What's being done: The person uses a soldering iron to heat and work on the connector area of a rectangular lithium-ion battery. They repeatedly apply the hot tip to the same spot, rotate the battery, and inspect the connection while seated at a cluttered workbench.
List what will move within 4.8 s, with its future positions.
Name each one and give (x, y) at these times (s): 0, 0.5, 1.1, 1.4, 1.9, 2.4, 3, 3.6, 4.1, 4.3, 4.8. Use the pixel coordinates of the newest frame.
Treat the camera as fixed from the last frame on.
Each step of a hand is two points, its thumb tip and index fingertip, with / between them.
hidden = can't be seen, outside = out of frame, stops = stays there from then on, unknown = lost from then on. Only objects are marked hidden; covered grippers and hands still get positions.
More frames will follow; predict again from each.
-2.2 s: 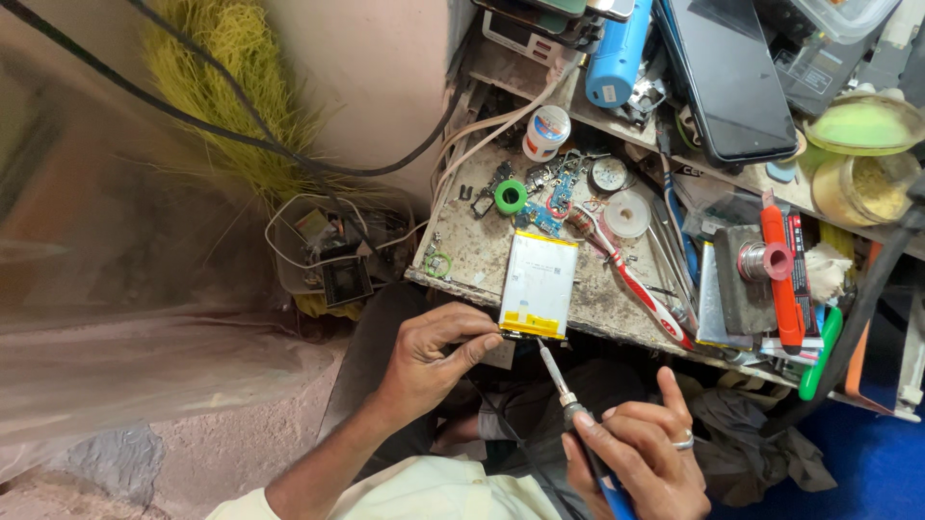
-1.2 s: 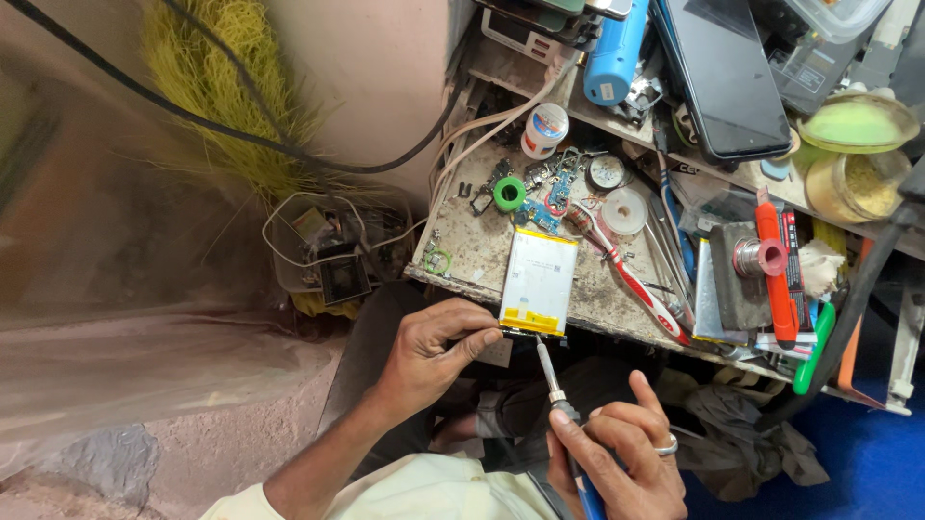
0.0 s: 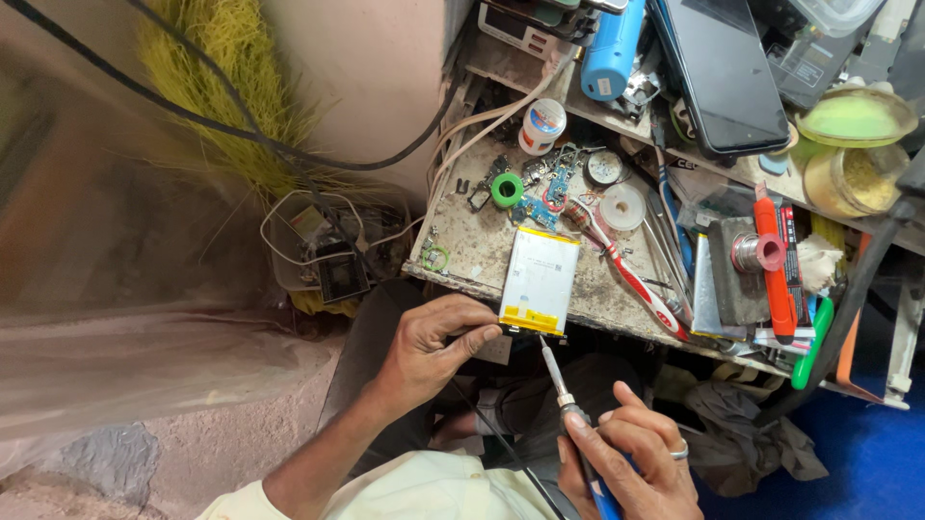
blue-handled soldering iron: (577, 429) (569, 425) (563, 425) (568, 426) (579, 428) (586, 424) (580, 423) (577, 435) (682, 443) (630, 416) (603, 422)
thin battery circuit board strip: (532, 335) (531, 334) (531, 335) (533, 337) (532, 335) (531, 336) (531, 336) (530, 337) (518, 359) (532, 374) (534, 399)
left hand: (493, 336)/(498, 323) (494, 336)/(496, 323) (494, 335)/(499, 322) (494, 336)/(498, 323) (495, 335)/(497, 323) (494, 335)/(497, 322) (493, 335)/(498, 322) (491, 338)/(493, 325) (478, 358)/(482, 351) (486, 370)/(491, 366) (497, 394)/(501, 383)
right hand: (562, 434)/(567, 415) (555, 427)/(558, 409) (550, 428)/(546, 406) (556, 428)/(558, 409) (565, 430)/(570, 412) (573, 426)/(585, 406) (563, 422)/(572, 403) (572, 442)/(577, 424) (662, 493)/(695, 448) (586, 425)/(614, 403) (555, 414)/(581, 406)

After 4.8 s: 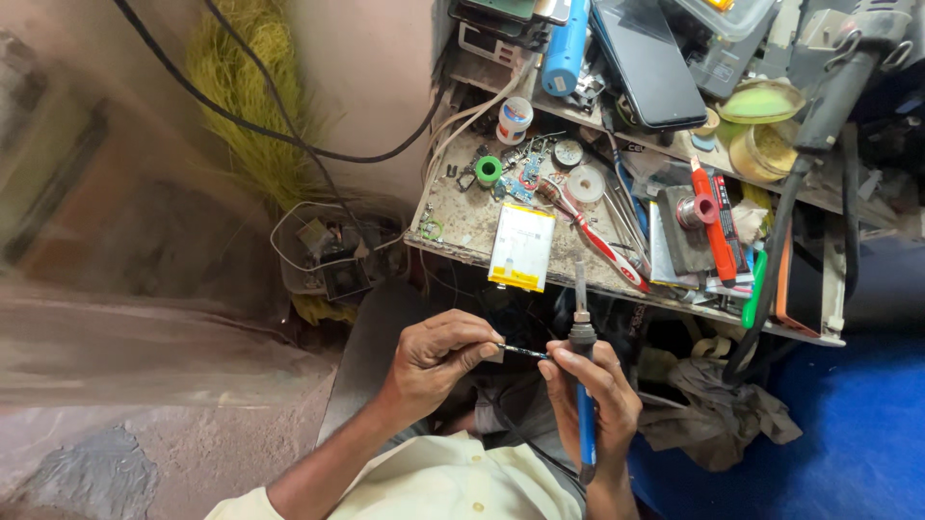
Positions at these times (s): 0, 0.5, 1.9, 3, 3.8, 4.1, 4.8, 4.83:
blue-handled soldering iron: (582, 361) (614, 350) (650, 342) (598, 322) (603, 320) (622, 309) (630, 307) (630, 307)
thin battery circuit board strip: (523, 351) (547, 330) (587, 326) (538, 315) (541, 311) (509, 263) (468, 216) (469, 215)
left hand: (492, 353)/(494, 343) (493, 322)/(496, 307) (519, 300)/(519, 298) (508, 321)/(511, 301) (510, 315)/(514, 295) (472, 272)/(476, 256) (437, 224)/(439, 212) (438, 223)/(439, 210)
right hand: (543, 362)/(562, 346) (572, 345)/(597, 333) (606, 341)/(634, 327) (558, 326)/(581, 307) (564, 322)/(587, 302) (572, 314)/(602, 290) (586, 314)/(612, 291) (586, 314)/(612, 291)

